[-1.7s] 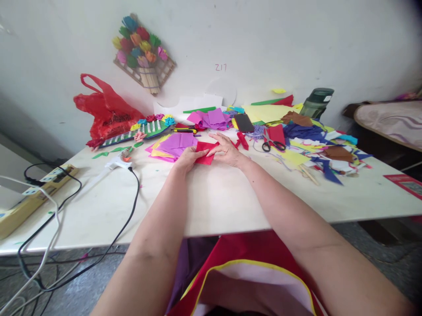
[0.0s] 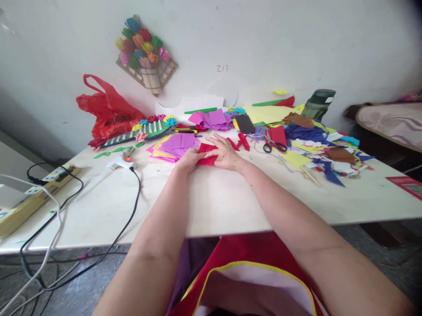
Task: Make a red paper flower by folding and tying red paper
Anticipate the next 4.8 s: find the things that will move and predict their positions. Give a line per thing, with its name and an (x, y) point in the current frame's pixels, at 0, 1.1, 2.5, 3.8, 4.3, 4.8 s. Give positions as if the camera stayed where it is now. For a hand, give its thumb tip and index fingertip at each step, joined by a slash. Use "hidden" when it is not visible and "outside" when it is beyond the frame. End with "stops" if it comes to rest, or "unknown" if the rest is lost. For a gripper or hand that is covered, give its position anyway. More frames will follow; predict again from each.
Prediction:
right hand: (212, 161)/(206, 158) (210, 157)/(213, 158) (220, 141)/(221, 145) (215, 150)/(223, 153) (214, 150)/(220, 154) (213, 151)/(218, 154)

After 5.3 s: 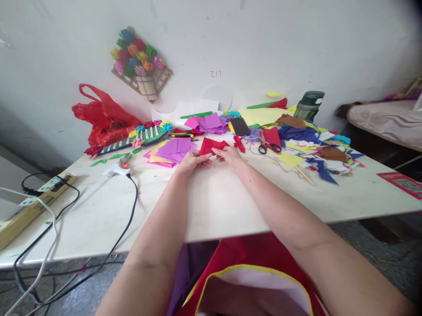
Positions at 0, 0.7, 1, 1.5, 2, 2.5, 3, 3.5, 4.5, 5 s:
red paper sheet: (209, 147) (210, 148) (211, 147) (208, 149) (209, 149) (211, 147) (206, 152) (209, 156) stops

